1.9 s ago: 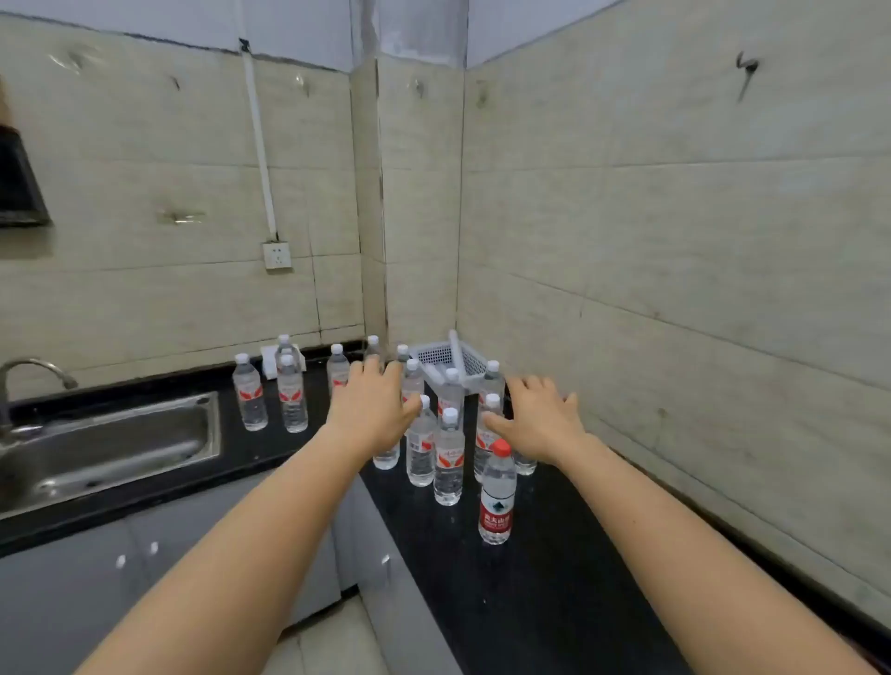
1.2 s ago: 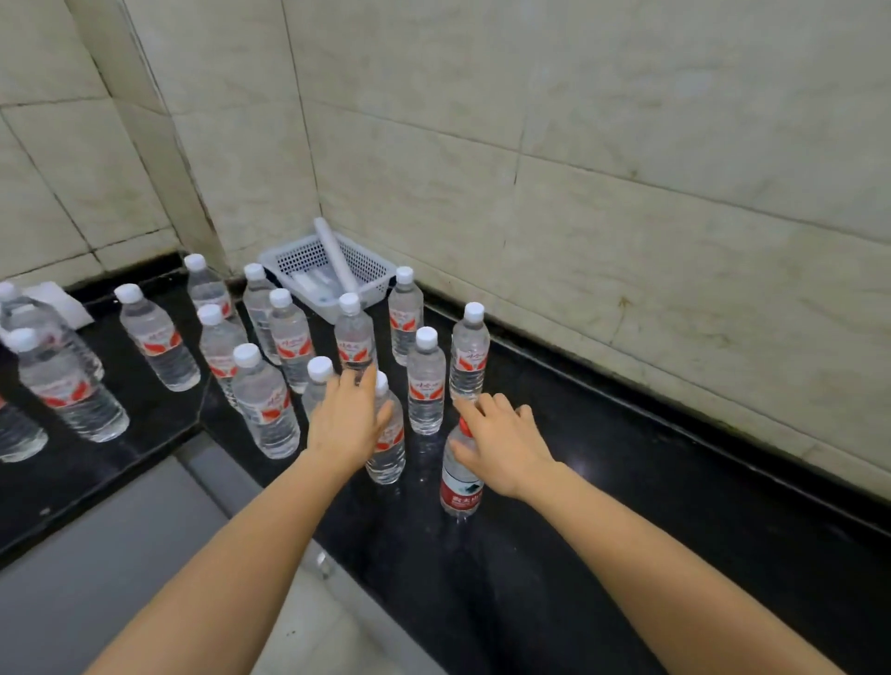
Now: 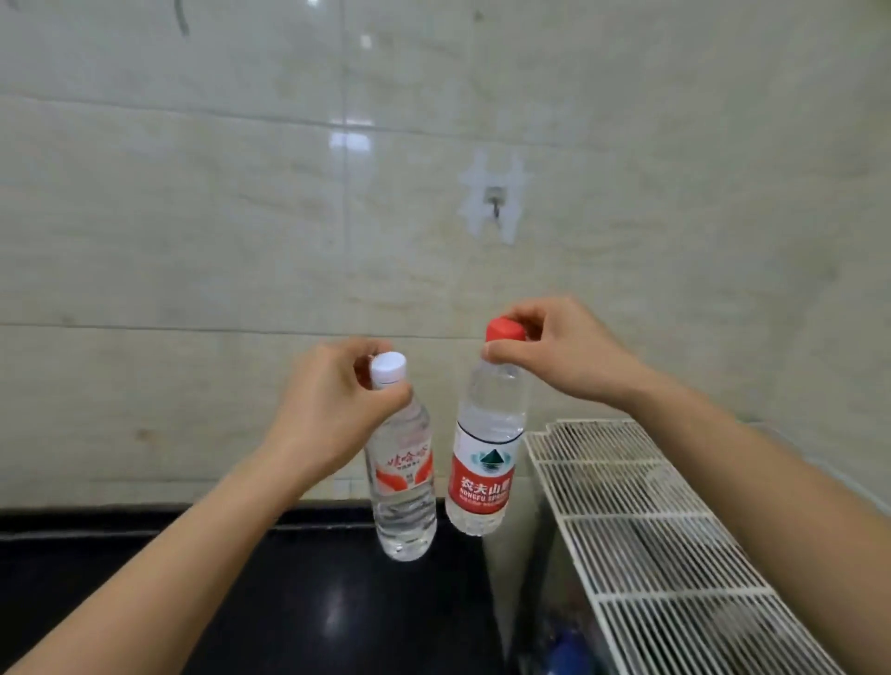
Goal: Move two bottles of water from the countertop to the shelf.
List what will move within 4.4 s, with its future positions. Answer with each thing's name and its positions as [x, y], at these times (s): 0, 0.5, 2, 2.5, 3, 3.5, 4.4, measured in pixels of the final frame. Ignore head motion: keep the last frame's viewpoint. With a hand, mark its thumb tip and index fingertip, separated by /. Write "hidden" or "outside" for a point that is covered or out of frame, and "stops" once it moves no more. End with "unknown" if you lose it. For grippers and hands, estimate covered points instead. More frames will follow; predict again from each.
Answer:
red-capped water bottle: [487, 431] [780, 382] [833, 378] stops
white-capped water bottle: [400, 461] [728, 393] [805, 368] stops
left hand: [404, 389]/[402, 386] [731, 335]/[723, 337] [760, 350]/[733, 327] [488, 465]/[475, 446] outside outside outside
right hand: [479, 351]/[502, 355] [774, 320]/[782, 315] [830, 337]/[839, 306] [538, 468]/[538, 436] outside/[42, 654] outside outside

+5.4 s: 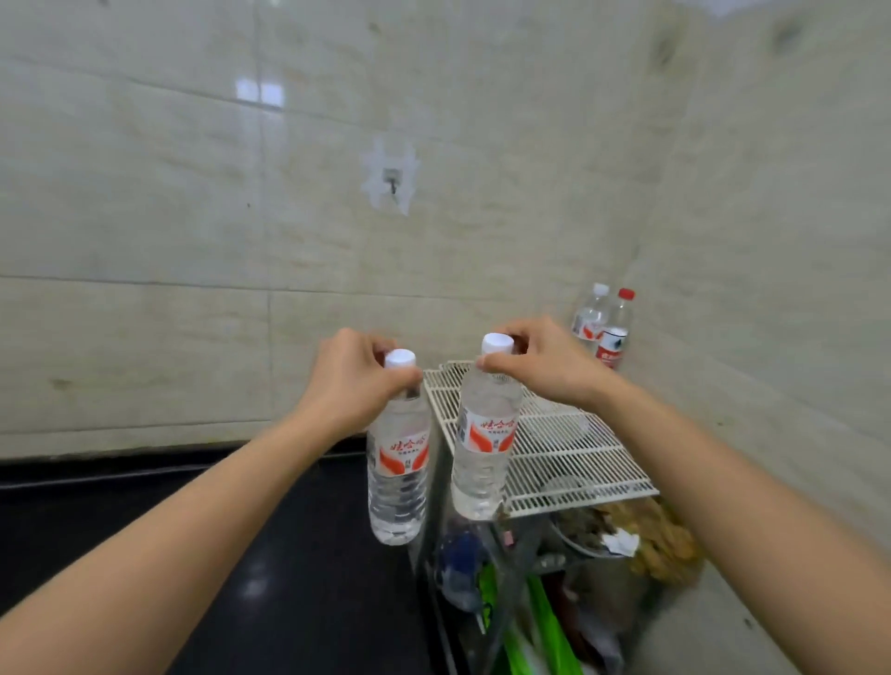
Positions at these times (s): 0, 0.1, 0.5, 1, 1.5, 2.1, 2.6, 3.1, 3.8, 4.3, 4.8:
white-capped water bottle: [400, 451] [442, 435] [533, 370] [538, 330] [542, 323] [542, 328] [541, 321] stops
white-capped water bottle: [486, 430] [529, 420] [593, 373] [569, 335] stops
left hand: [420, 379]/[407, 386] [469, 362]/[459, 369] [559, 313]/[552, 319] [560, 288]/[548, 291] [559, 284]/[560, 280] [565, 288]/[559, 288] [536, 319]/[522, 312] [423, 422]/[404, 410] outside outside outside
right hand: [479, 361]/[501, 372] [524, 348]/[542, 357] [597, 320]/[612, 325] [573, 290]/[578, 292] [564, 290]/[573, 289] [568, 291]/[577, 294] [572, 317]/[579, 297] [464, 420]/[464, 391] outside outside outside

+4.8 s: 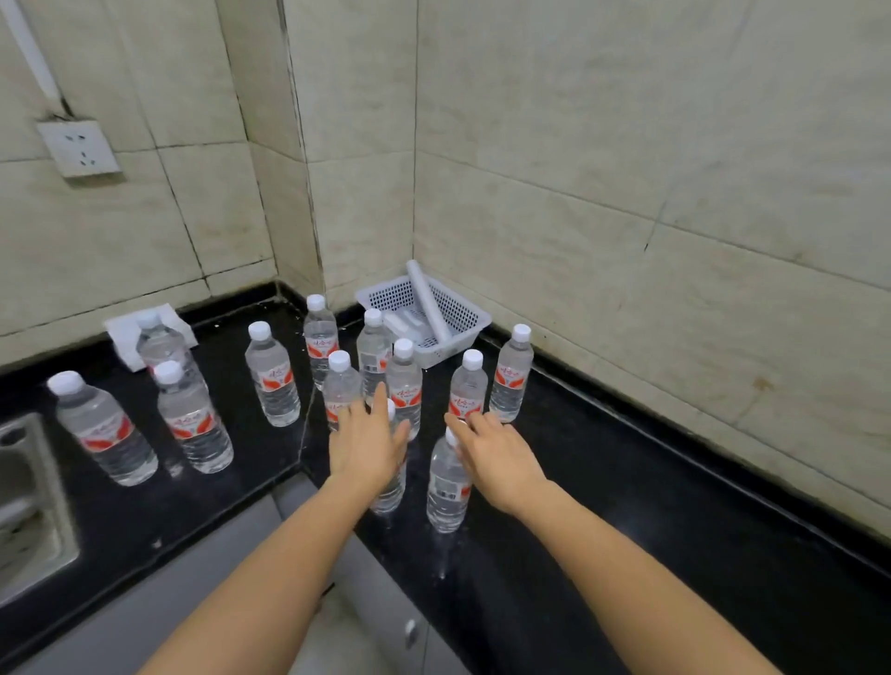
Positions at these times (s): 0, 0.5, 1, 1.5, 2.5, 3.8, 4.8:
white-capped water bottle: [388, 480] [382, 462] [411, 501] outside hidden hidden hidden
white-capped water bottle: [448, 484] [452, 484] [512, 535] outside hidden hidden hidden
left hand: [404, 418]/[377, 386] [393, 423]/[384, 433] [432, 470]/[417, 474] outside unknown
right hand: [465, 452]/[449, 403] [464, 454]/[454, 422] [521, 495]/[542, 500] outside unknown

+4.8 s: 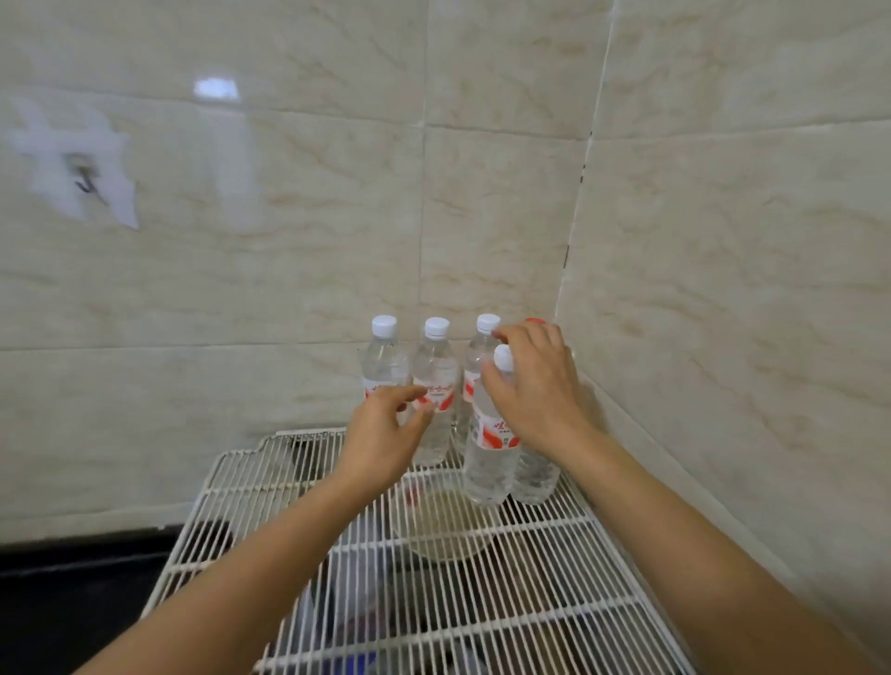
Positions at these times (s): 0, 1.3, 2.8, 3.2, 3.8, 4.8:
white-capped water bottle: outside outside outside outside hidden [191, 499]
white-capped water bottle: outside outside outside outside outside [301, 508]

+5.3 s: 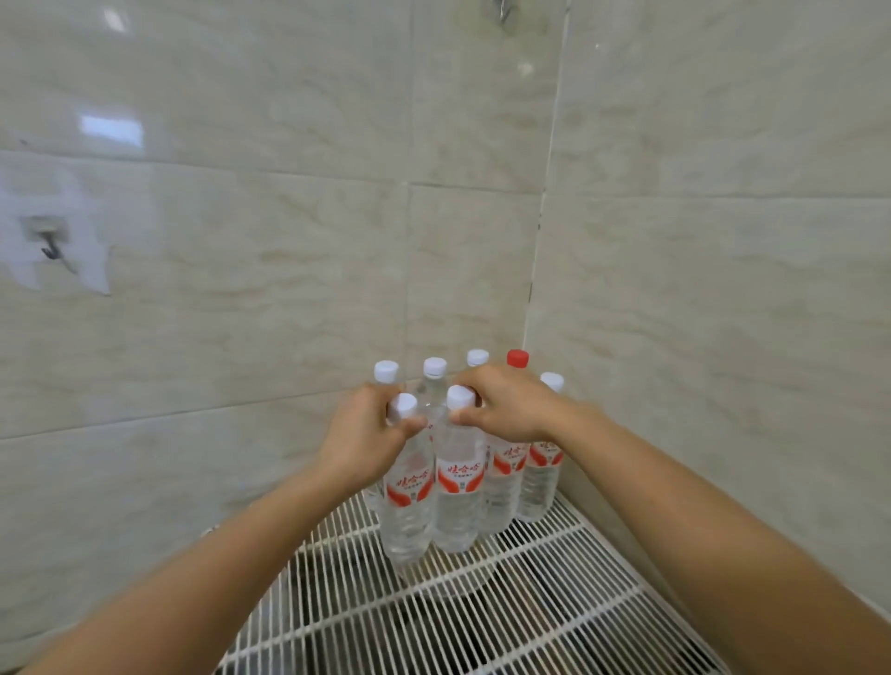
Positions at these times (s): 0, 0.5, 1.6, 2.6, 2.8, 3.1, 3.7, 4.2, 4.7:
white-capped water bottle: [406, 482] [408, 478] [409, 460] stops
white-capped water bottle: [459, 472] [456, 468] [458, 445] stops
left hand: [424, 412]/[404, 426] [424, 413]/[412, 420] outside unknown
right hand: [449, 415]/[473, 413] [444, 412]/[462, 408] outside unknown

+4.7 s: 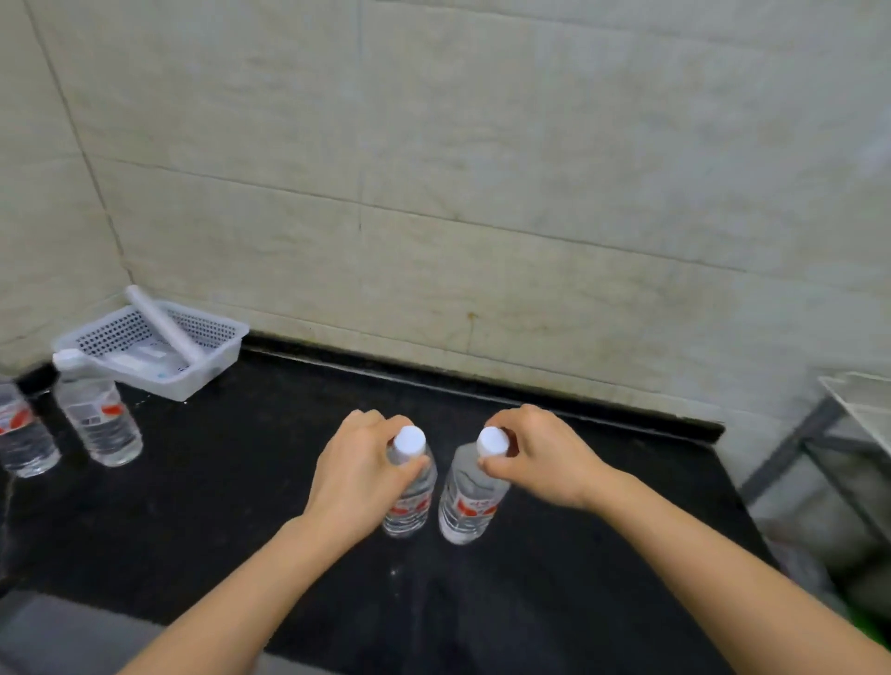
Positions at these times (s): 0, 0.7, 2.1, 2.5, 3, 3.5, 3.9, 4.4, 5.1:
white-capped water bottle: [409, 486] outside outside outside outside outside outside hidden hidden
white-capped water bottle: [473, 488] outside outside outside outside outside outside hidden hidden
left hand: [425, 447]/[416, 438] outside outside outside outside outside outside [679, 628]/[622, 590] [195, 537]/[151, 515]
right hand: [483, 458]/[488, 454] outside outside outside outside outside outside [713, 593]/[676, 533] [255, 503]/[249, 460]

